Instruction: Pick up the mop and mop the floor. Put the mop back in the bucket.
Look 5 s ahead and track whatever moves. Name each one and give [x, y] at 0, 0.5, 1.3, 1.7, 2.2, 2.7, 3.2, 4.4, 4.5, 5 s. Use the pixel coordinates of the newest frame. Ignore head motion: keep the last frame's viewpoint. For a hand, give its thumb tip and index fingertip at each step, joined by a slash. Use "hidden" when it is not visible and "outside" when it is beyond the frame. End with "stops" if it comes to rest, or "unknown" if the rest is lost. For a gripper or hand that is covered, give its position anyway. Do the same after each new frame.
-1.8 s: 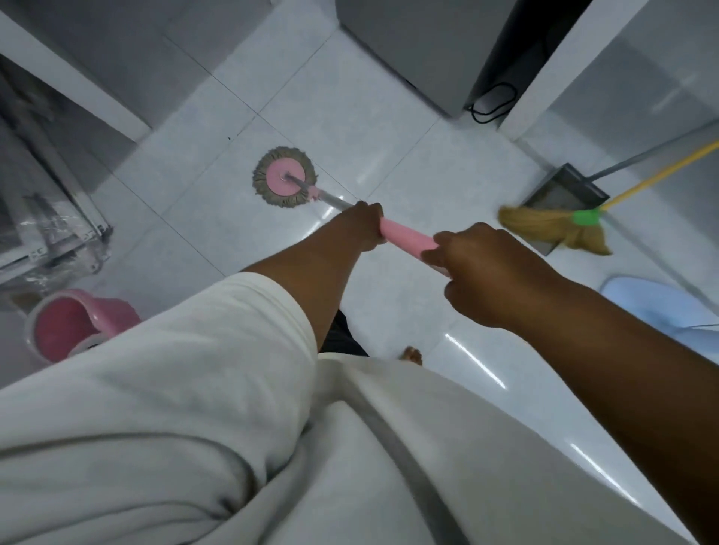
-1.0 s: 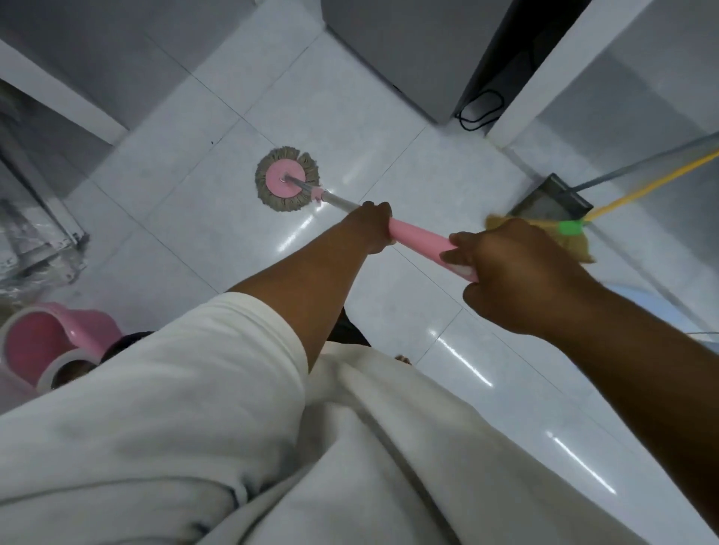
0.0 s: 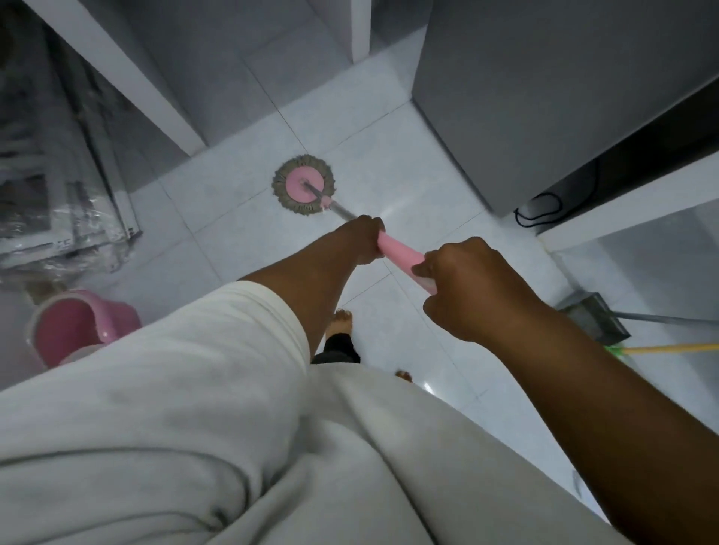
pink spin mop: [339, 210] [335, 218] [214, 75] [225, 29] outside outside outside outside outside outside
left hand: [379, 251]/[375, 240] [378, 234]/[370, 218] [267, 41]/[259, 56] outside outside outside outside outside outside outside
right hand: [442, 294]/[416, 267] [424, 241]/[442, 246] outside outside outside outside outside unknown

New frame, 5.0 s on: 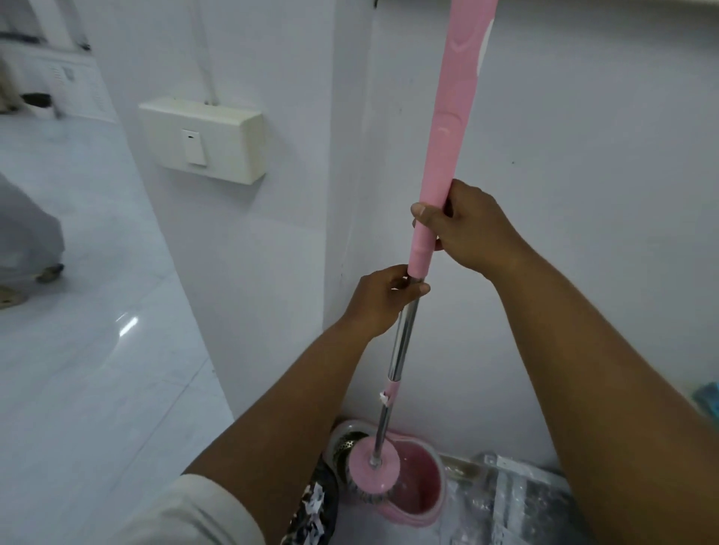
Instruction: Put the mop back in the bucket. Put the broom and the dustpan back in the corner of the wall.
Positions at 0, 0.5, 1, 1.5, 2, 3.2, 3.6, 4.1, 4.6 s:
pink spin mop: [404, 331] [382, 311] [377, 303] [390, 296] [389, 302] stops
left hand: [425, 282]/[422, 276] [391, 281]/[386, 286] [377, 270]/[374, 278] [374, 299]/[349, 294] [233, 426]/[176, 417] unknown
right hand: [415, 203]/[420, 205] [372, 225]/[379, 224] [363, 224]/[371, 232] [375, 246]/[374, 243] [267, 365]/[259, 329] unknown

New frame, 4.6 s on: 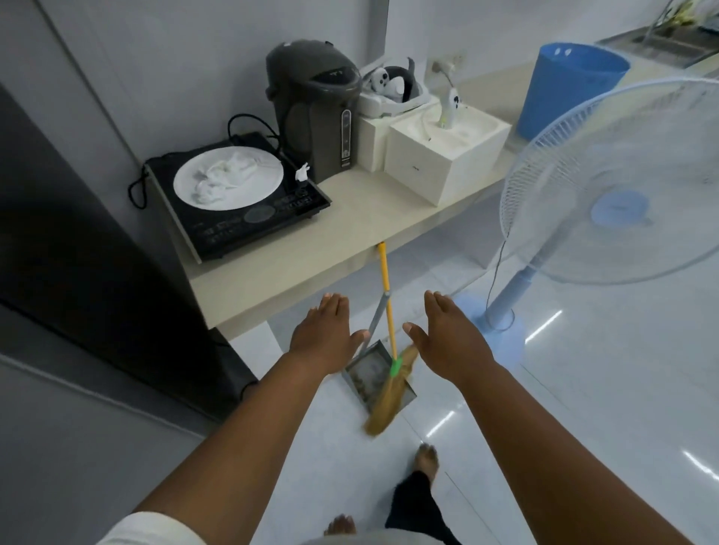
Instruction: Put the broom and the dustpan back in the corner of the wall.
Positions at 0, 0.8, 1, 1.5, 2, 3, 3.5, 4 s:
yellow-handled straw broom: [395, 364] [395, 364] [394, 364] [397, 370] [411, 361] [462, 427] outside outside
gray long-handled dustpan: [372, 376] [372, 376] [372, 376] [382, 378] [391, 372] [440, 404] [492, 523] outside
left hand: [365, 326]/[343, 292] [387, 282]/[370, 279] [394, 287]/[380, 283] [396, 294]/[395, 299] [417, 272]/[417, 273] [548, 334]/[537, 337] outside outside
right hand: [407, 321]/[430, 288] [392, 253]/[400, 245] [377, 252]/[384, 256] [390, 264]/[393, 262] [434, 236]/[440, 236] [586, 318]/[594, 327] outside outside

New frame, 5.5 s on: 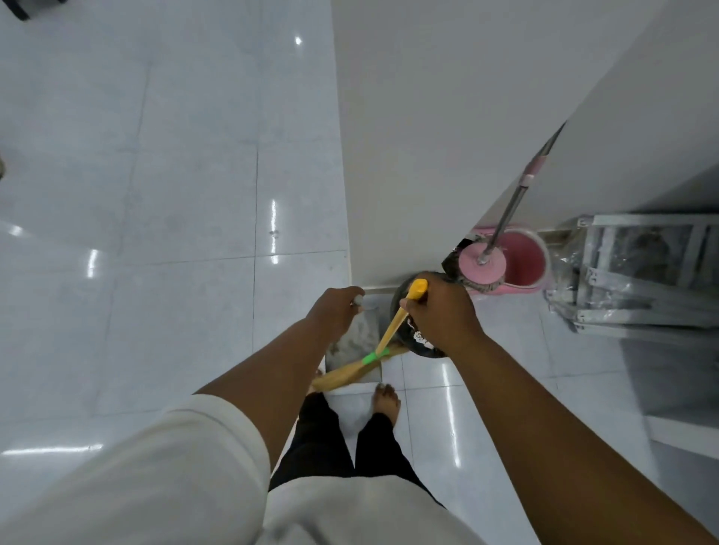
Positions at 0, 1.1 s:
yellow-handled straw broom: [374, 354] [355, 306]
gray long-handled dustpan: [355, 342] [347, 306]
left hand: [353, 304]/[362, 298] [345, 271]/[348, 261]
right hand: [408, 300]/[415, 298] [367, 220]/[374, 219]

